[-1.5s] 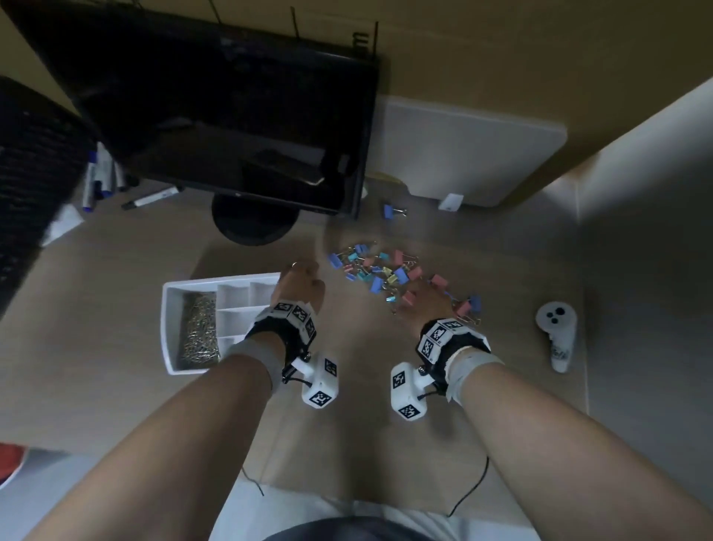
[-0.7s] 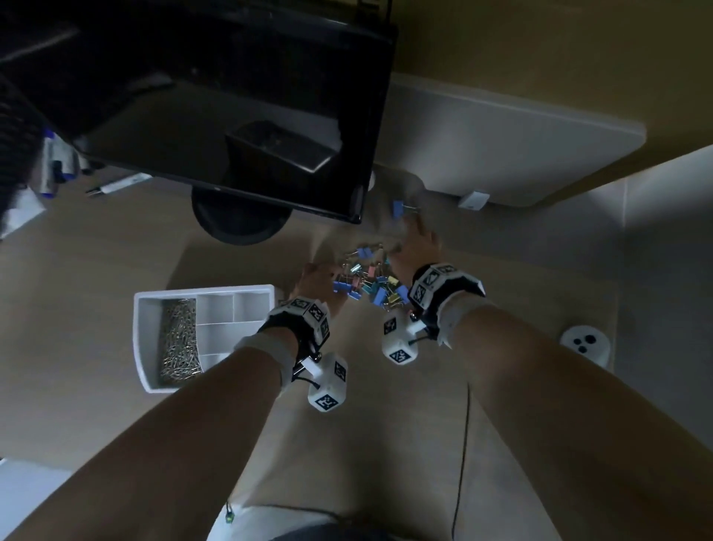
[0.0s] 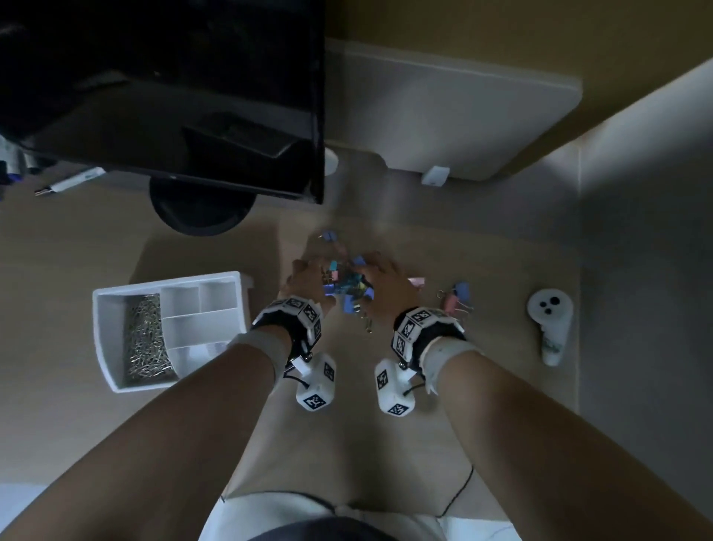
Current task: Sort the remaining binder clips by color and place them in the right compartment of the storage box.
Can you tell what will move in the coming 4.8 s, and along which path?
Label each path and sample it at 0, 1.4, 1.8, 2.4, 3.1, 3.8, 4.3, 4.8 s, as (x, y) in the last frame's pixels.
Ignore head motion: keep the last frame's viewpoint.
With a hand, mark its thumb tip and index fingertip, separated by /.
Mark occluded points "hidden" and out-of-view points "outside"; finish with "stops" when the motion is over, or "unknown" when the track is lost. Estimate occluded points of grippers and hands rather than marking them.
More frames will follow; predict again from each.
pile of colored binder clips: (348, 283) (378, 338) (354, 341) stops
bunch of large pink and blue binder clips: hidden hidden (352, 304) (310, 323) (296, 317) (310, 335) (300, 346) (328, 346)
left hand: (328, 301)/(323, 265) (353, 311)/(349, 279) (375, 308)/(356, 297) (309, 312)/(323, 315) (301, 301)/(299, 308) (319, 319)/(318, 312) (304, 336)/(305, 320) (349, 310)/(345, 323)
right hand: (361, 295)/(354, 264) (402, 317)/(406, 307) (412, 310)/(417, 304) (333, 340)/(347, 325) (371, 300)/(371, 280) (378, 322)/(385, 298) (369, 326)/(377, 313) (373, 331)/(379, 326)

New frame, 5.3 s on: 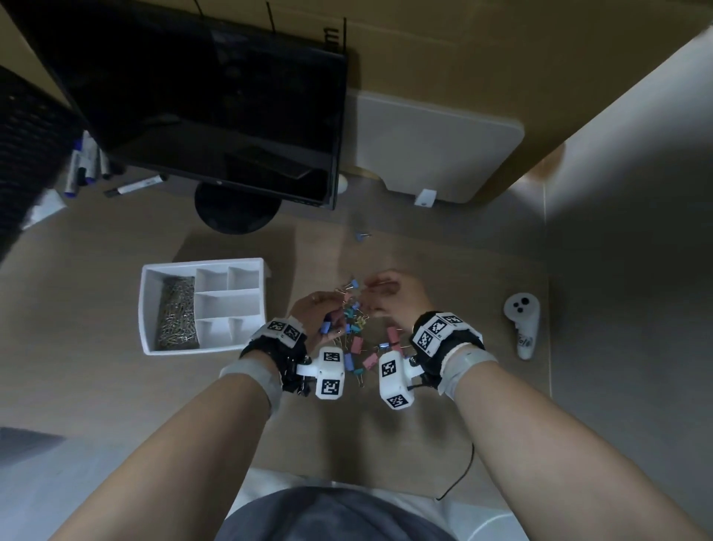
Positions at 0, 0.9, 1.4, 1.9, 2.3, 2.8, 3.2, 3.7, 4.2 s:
bunch of large pink and blue binder clips: (326, 325) (329, 324) (314, 339) (323, 335) (322, 333) (300, 338) (306, 332) (311, 323) (296, 314)
left hand: (341, 307)/(342, 303) (336, 298)/(347, 314) (324, 314)/(326, 323) (335, 308)/(336, 321) (334, 307)/(339, 320) (315, 317)/(312, 317) (320, 307)/(317, 320) (319, 296)/(322, 309) (306, 292)/(318, 302)
right hand: (360, 301)/(366, 286) (387, 345)/(401, 326) (374, 325)/(388, 333) (365, 309)/(367, 304) (379, 313)/(374, 306) (353, 334)/(371, 326) (360, 323)/(372, 326) (340, 290)/(336, 287) (367, 296)/(365, 277)

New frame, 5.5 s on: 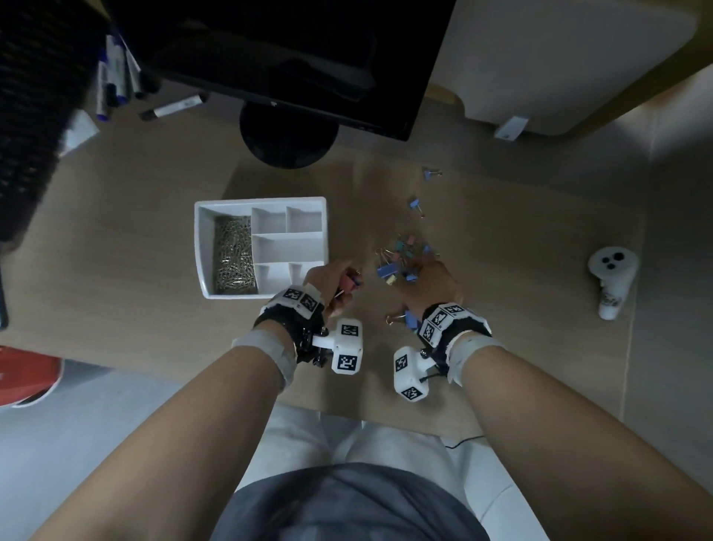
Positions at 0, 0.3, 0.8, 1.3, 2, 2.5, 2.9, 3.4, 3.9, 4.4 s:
bunch of large pink and blue binder clips: (346, 284) (351, 280) (315, 277) (366, 280) (302, 293) (352, 295) (396, 321) (393, 328) (397, 325) (355, 306)
left hand: (354, 262)/(357, 279) (358, 254)/(364, 278) (318, 253)/(323, 274) (374, 254)/(382, 279) (306, 265)/(312, 288) (364, 275)/(362, 297) (415, 294)/(405, 321) (413, 309)/(402, 326) (408, 304)/(406, 311) (374, 280)/(370, 299)
right hand: (392, 267)/(406, 266) (414, 257)/(412, 278) (367, 270)/(389, 269) (437, 266)/(429, 271) (348, 299)/(370, 273) (429, 285)/(418, 308) (473, 299)/(467, 324) (455, 322)/(478, 326) (449, 297)/(448, 294) (411, 298)/(414, 304)

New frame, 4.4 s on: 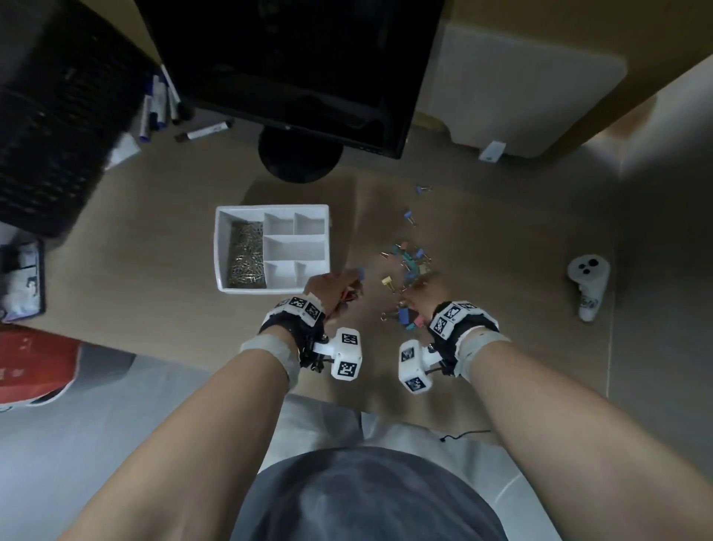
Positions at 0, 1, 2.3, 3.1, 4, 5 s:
bunch of large pink and blue binder clips: (349, 293) (302, 263) (290, 245) (283, 241) (293, 246) (293, 246)
left hand: (366, 270)/(362, 288) (304, 243)/(303, 260) (278, 229)/(284, 231) (273, 240)/(274, 239) (297, 228)/(287, 233) (267, 228)/(265, 241)
right hand: (401, 293)/(403, 298) (339, 237)/(348, 252) (311, 240)/(311, 240) (312, 239)/(309, 248) (368, 268)/(360, 269) (301, 252)/(304, 268)

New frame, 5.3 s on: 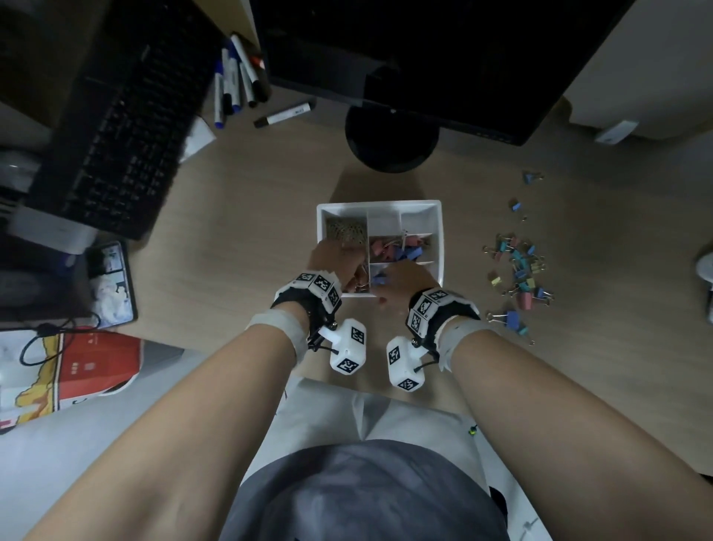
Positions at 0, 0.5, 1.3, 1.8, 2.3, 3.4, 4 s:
large blue binder clip: (513, 320) (517, 320) (525, 321) (538, 310) (500, 310) hidden hidden
large pink binder clip: (525, 300) (525, 300) hidden hidden (524, 299) (431, 240) (426, 251)
left hand: (365, 254)/(364, 267) (379, 248)/(380, 259) (482, 305)/(483, 296) (504, 318)/(502, 320) (455, 304)/(471, 310) (380, 241)/(373, 260) (384, 235)/(389, 238)
right hand: (373, 292)/(382, 302) (426, 240)/(439, 248) (500, 329)/(503, 305) (510, 317)/(512, 291) (520, 308)/(526, 301) (421, 246)/(441, 227) (463, 248)/(468, 238)

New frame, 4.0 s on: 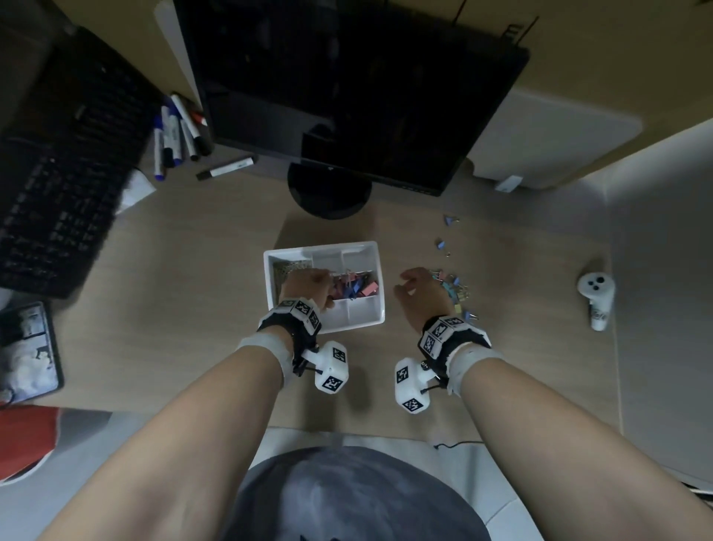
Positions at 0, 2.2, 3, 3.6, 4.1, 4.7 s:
pile of colored binder clips: (452, 290) (452, 290) (444, 303) (430, 298) stops
small blue binder clip: (450, 220) (442, 249) hidden hidden hidden hidden
left hand: (331, 278)/(335, 281) (427, 269)/(428, 274) (425, 311)/(421, 312) (410, 312)/(415, 310) (410, 323)/(418, 315) (406, 306)/(419, 306)
right hand: (401, 285)/(404, 276) (447, 265)/(439, 247) (445, 311)/(461, 285) (432, 314)/(434, 291) (441, 308)/(437, 301) (435, 311)/(424, 295)

